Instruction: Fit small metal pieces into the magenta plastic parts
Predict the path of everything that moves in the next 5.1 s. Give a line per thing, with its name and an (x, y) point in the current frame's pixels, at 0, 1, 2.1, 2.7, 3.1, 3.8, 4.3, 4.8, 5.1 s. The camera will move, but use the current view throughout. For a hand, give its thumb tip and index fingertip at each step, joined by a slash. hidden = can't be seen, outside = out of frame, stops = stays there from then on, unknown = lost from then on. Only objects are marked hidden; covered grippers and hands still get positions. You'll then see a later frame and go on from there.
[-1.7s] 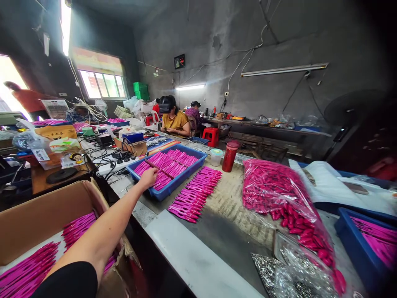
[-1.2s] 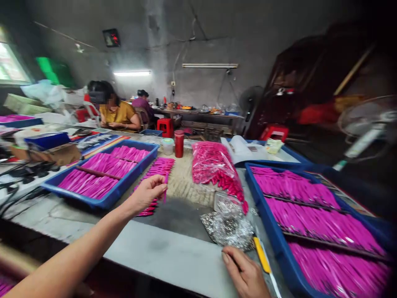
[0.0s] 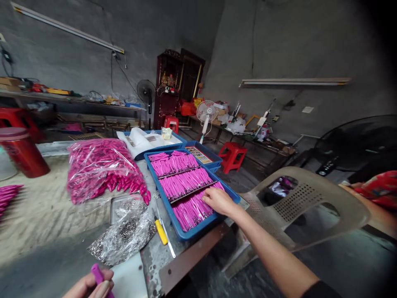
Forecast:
long magenta plastic handle: hidden (119, 292) (139, 297) outside outside outside (135, 296) (135, 287) (133, 288)
right hand: (204, 197)/(205, 201) (191, 217)/(197, 218) outside outside outside outside outside/(146, 295) (129, 293)/(145, 287) (128, 291)/(144, 285)

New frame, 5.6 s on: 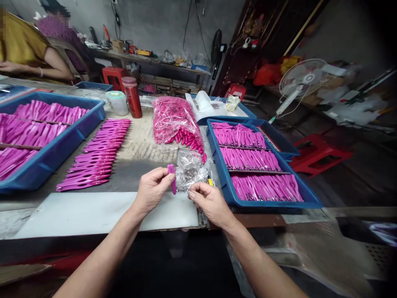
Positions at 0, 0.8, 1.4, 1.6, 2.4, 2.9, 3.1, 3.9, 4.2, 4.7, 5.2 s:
long magenta plastic handle: (172, 179) (172, 181) (168, 179) (165, 179) (182, 210) (190, 205) (193, 198) (178, 183) (178, 183) (177, 183) (178, 187)
left hand: (175, 176)/(174, 182) (173, 181)/(174, 190) (170, 176)/(169, 184) (165, 172)/(166, 178) (186, 205)/(180, 217) (196, 206)/(193, 217) (195, 199)/(198, 197) (176, 186)/(179, 182) (175, 185)/(178, 182) (174, 184)/(178, 182) (176, 189)/(180, 184)
right hand: (188, 193)/(191, 197) (191, 200)/(193, 208) (190, 201)/(193, 209) (192, 201)/(194, 209) (194, 199)/(196, 208) (195, 198)/(205, 209) (197, 189)/(204, 202) (190, 147)/(187, 146) (189, 139)/(186, 139) (184, 137)/(186, 140) (185, 174)/(181, 172)

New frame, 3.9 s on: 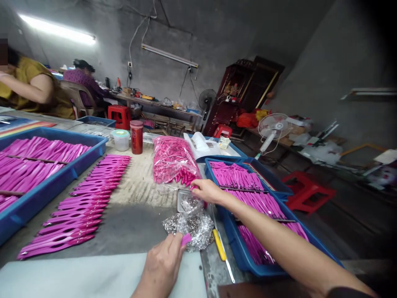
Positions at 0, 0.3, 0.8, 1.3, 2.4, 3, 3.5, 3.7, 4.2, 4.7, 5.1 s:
long magenta plastic handle: (185, 241) (184, 240) (183, 240) (186, 247) (195, 277) (195, 282) (197, 288) (198, 289) (198, 292) (198, 292) (198, 284)
short glossy magenta plastic tip: hidden hidden hidden (196, 224) (207, 270) (209, 277) (208, 285) (209, 286) (209, 290) (208, 289) (207, 281)
left hand: (183, 245)/(185, 238) (180, 244)/(184, 238) (180, 243)/(184, 238) (184, 252)/(187, 242) (193, 283)/(195, 275) (193, 288)/(195, 283) (197, 291)/(196, 297) (196, 293)/outside outside outside (197, 289)/(196, 293)
right hand: (194, 190)/(190, 189) (191, 179)/(188, 178) (187, 178)/(189, 181) (194, 229)/(189, 226) (207, 275)/(200, 273) (208, 286)/(202, 277) (208, 291)/(202, 288) (208, 293)/(202, 289) (207, 296)/(201, 292) (206, 295)/(200, 293) (206, 288)/(201, 283)

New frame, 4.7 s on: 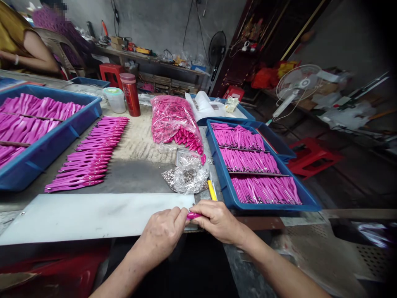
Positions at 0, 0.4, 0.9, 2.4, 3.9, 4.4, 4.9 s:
long magenta plastic handle: (187, 217) (186, 212) (185, 211) (184, 211) (182, 206) (178, 202) (178, 203)
short glossy magenta plastic tip: (194, 215) (194, 210) (192, 210) (191, 209) (189, 204) (186, 200) (187, 201)
left hand: (181, 220)/(185, 223) (185, 215)/(185, 218) (182, 214)/(184, 216) (183, 213)/(183, 216) (179, 208)/(181, 210) (179, 205)/(177, 206) (177, 205)/(177, 207)
right hand: (191, 218)/(188, 217) (192, 214)/(189, 212) (192, 213)/(186, 212) (191, 212)/(186, 209) (189, 209)/(184, 204) (192, 175)/(189, 177) (191, 177)/(189, 179)

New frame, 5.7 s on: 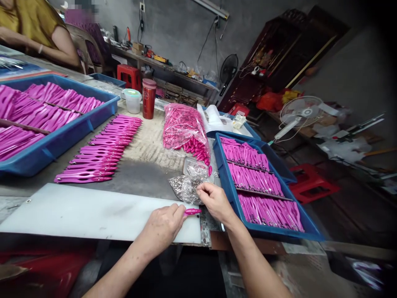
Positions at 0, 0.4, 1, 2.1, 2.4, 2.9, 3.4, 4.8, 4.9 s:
right hand: (199, 190)/(197, 196) (193, 205)/(193, 212) (195, 209)/(194, 214) (192, 208)/(189, 218) (192, 209)/(189, 218) (198, 186)/(195, 190) (195, 187)/(194, 190) (202, 195)/(205, 202) (201, 203)/(205, 210)

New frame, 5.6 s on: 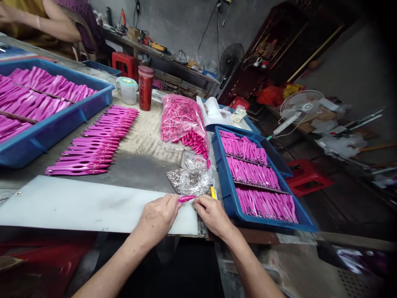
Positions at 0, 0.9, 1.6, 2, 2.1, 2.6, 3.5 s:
right hand: (195, 203)/(193, 209) (199, 202)/(196, 208) (191, 203)/(191, 211) (190, 202)/(190, 211) (190, 202)/(191, 212) (189, 202)/(188, 211) (192, 199)/(189, 200)

